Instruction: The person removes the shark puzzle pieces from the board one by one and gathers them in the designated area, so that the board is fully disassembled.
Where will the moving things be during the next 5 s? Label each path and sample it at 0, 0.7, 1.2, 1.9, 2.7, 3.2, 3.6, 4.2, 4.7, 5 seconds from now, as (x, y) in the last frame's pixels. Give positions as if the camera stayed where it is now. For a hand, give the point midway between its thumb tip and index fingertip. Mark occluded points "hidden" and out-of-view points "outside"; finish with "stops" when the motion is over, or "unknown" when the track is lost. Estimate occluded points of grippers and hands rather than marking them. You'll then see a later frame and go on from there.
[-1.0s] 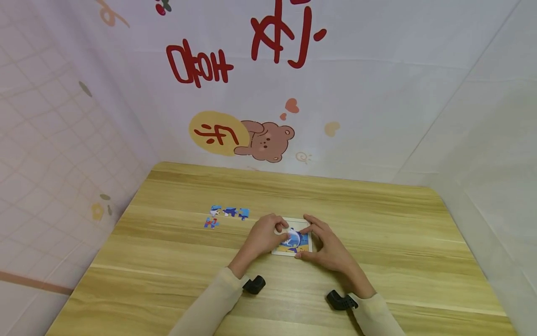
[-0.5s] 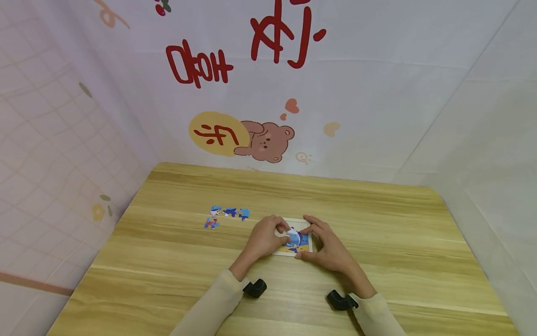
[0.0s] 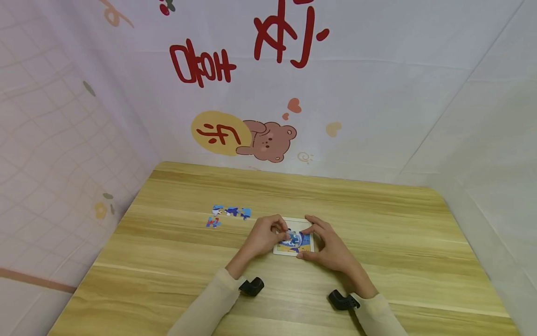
white and blue shark puzzle piece: (292, 234) (274, 223) (250, 219) (234, 222) (228, 223) stops
left hand: (289, 236) (270, 223) (247, 218) (229, 219) (224, 220) (223, 222) (223, 222) (223, 222) (212, 225) (213, 228)

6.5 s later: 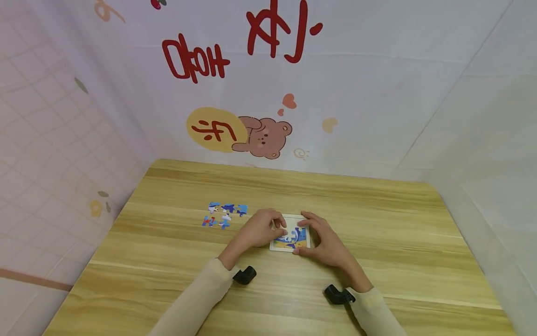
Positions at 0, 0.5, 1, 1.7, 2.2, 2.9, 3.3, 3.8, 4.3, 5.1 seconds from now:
blue puzzle piece with dark stripe: (300, 234) (301, 234) (301, 234) (290, 227) (265, 223) (242, 222) stops
left hand: (285, 233) (297, 234) (297, 234) (286, 226) (260, 222) (238, 221) (235, 220) (235, 222) (236, 220) (273, 234)

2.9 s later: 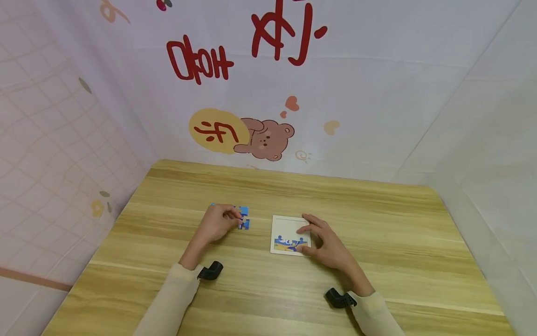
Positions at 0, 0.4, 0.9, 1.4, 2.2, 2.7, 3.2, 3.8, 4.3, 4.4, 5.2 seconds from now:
yellow, blue and white corner puzzle piece: (279, 245) (279, 245) (279, 245) (279, 245) (279, 245) (280, 244) (279, 243) (275, 243) (253, 236) (247, 236) (210, 235)
left hand: (240, 222) (236, 222) (237, 223) (237, 222) (275, 236) (282, 244) (282, 243) (273, 240) (252, 234) (247, 233) (209, 230)

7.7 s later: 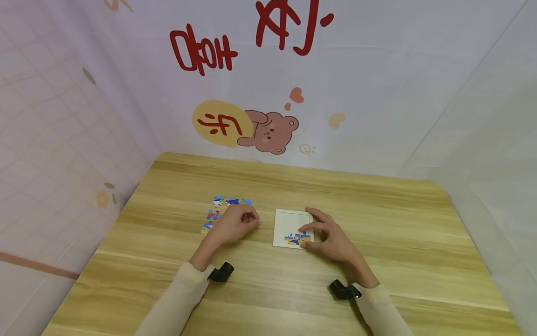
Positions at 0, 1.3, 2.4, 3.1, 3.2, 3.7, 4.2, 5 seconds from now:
yellow puzzle piece with blue fin: (292, 240) (294, 241) (289, 236) (276, 230) (275, 230) (258, 231) (234, 230) (226, 231)
left hand: (259, 226) (291, 243) (285, 235) (270, 228) (269, 228) (253, 231) (231, 230) (221, 230)

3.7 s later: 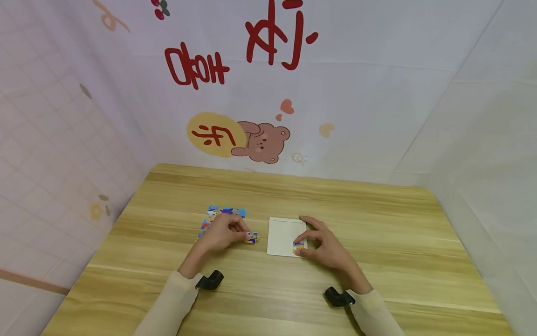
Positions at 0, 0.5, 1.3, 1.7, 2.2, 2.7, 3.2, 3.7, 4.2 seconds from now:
yellow puzzle piece with blue fin: (252, 238) (228, 238) (220, 239) stops
left hand: (247, 238) (225, 238) (215, 238) (214, 238) (217, 233) (247, 229) (286, 236) (299, 246) (298, 246)
right hand: (296, 252) (296, 252) (296, 251) (295, 252) (295, 251) (297, 246) (298, 241) stops

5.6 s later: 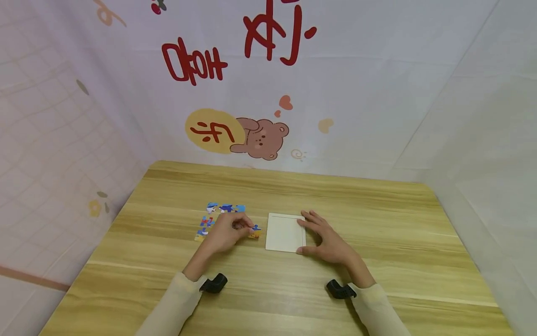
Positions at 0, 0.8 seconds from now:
orange and blue corner puzzle piece: (254, 232) (235, 238)
left hand: (252, 231) (231, 236)

